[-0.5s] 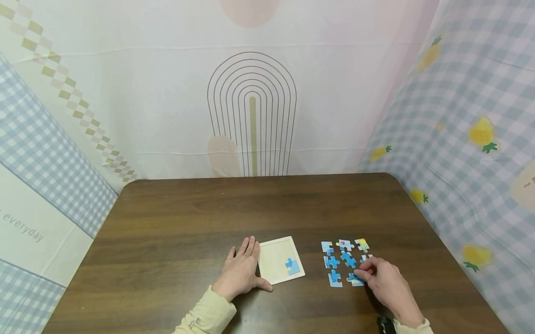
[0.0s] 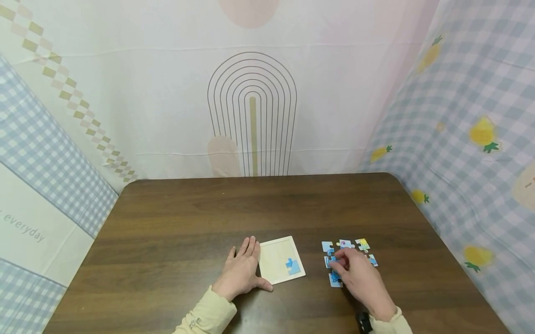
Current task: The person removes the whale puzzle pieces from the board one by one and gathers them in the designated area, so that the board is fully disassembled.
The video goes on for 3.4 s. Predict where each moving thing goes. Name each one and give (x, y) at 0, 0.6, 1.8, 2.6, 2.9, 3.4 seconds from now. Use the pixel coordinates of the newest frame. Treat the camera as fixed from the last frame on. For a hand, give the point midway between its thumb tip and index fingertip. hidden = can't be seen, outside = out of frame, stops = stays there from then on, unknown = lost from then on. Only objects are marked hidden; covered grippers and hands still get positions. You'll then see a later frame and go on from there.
blue and white corner puzzle piece: (293, 266) (293, 266) (291, 266) (359, 252) (373, 267) (375, 277)
right hand: (333, 260) (290, 261) (288, 266) (357, 251) (377, 269) (378, 276)

